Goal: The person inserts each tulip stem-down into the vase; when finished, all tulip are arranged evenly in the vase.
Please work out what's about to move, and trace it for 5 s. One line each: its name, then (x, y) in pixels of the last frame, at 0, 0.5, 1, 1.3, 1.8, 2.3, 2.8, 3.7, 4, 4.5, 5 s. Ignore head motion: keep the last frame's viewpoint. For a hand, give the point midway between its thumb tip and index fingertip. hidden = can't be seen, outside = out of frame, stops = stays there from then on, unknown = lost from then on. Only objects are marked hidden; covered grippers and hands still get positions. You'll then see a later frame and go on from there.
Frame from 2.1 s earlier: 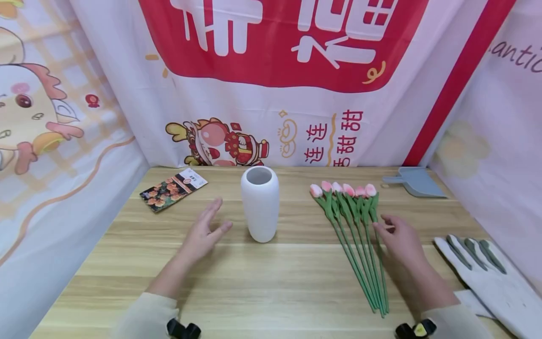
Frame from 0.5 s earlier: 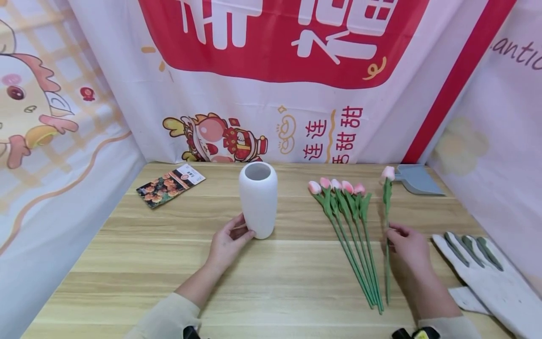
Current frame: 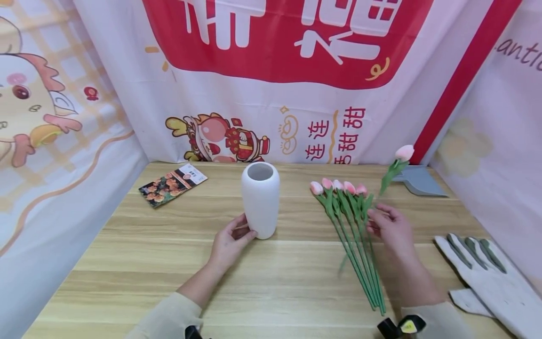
pale pink tulip: (379, 198) (362, 175) (359, 153) (359, 136) (328, 125) (273, 127) (245, 157) stops
right hand: (365, 208) (341, 185) (339, 156) (332, 141) (298, 145) (267, 159) (265, 160) (342, 184) (360, 201) (364, 225) (362, 231)

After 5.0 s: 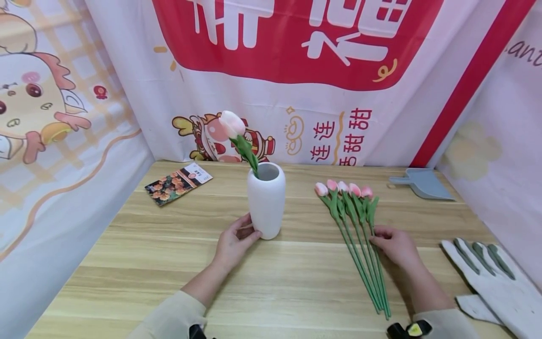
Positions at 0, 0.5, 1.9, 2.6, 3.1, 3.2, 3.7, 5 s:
pink tulip: (373, 234) (380, 233) (358, 176) (357, 143) (360, 129) (360, 123) (313, 117) (257, 150)
right hand: (367, 233) (374, 230) (346, 179) (345, 142) (339, 133) (337, 131) (295, 137) (279, 158)

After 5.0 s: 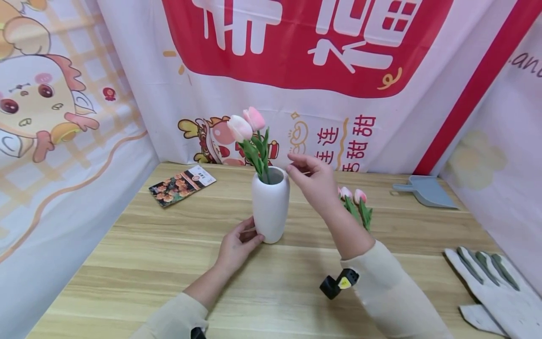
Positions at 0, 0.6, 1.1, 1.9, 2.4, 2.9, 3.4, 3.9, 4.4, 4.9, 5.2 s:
coral pink tulip: hidden hidden (369, 238) (369, 238) (370, 239) (373, 238) (376, 221) (366, 205) (363, 189) (368, 159) (368, 142)
right hand: (284, 162) (333, 181) (361, 207) (365, 237) (365, 241) (368, 238) (370, 223) (358, 206) (353, 190) (355, 160) (356, 142)

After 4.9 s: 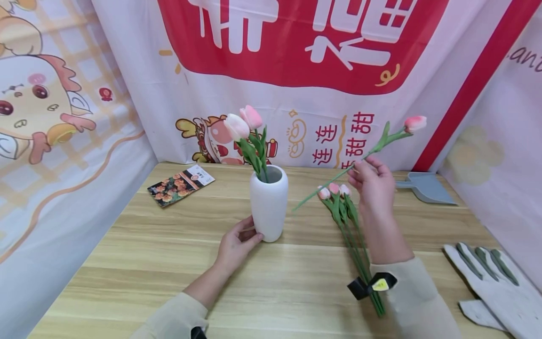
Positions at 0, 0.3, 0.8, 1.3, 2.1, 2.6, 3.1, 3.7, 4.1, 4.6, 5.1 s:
coral pink tulip: (366, 156) (366, 140) (364, 118) (318, 113) (271, 148) stops
right hand: (354, 157) (354, 139) (343, 127) (302, 131) (275, 157) (282, 158) (324, 171) (355, 207) (357, 224) (354, 236) (358, 237)

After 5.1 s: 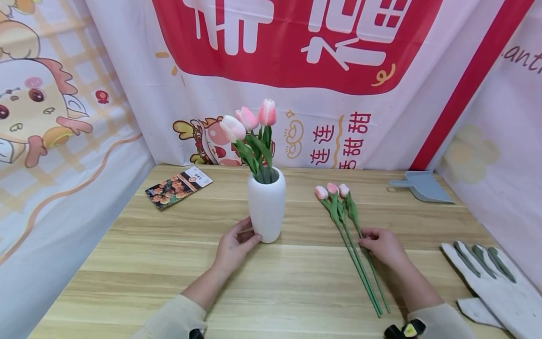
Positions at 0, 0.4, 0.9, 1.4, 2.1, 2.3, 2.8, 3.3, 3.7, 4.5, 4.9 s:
pink and white tulip: (362, 235) (367, 231) (371, 217) (369, 207) (370, 183) (370, 170) (365, 142) (355, 122) (319, 115) (284, 134) (281, 153)
right hand: (356, 237) (362, 231) (364, 219) (358, 211) (358, 185) (357, 172) (345, 146) (327, 137) (301, 135) (275, 162) (276, 162)

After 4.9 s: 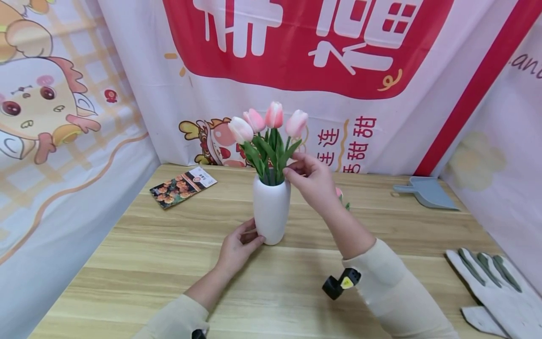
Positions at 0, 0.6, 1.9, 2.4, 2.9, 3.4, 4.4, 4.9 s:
pink tulip: (351, 235) (351, 235) (351, 235) (352, 237) (356, 235) (366, 224) (370, 198) (372, 178)
right hand: (282, 164) (302, 163) (348, 228) (346, 236) (351, 235) (359, 221) (359, 200) (363, 177)

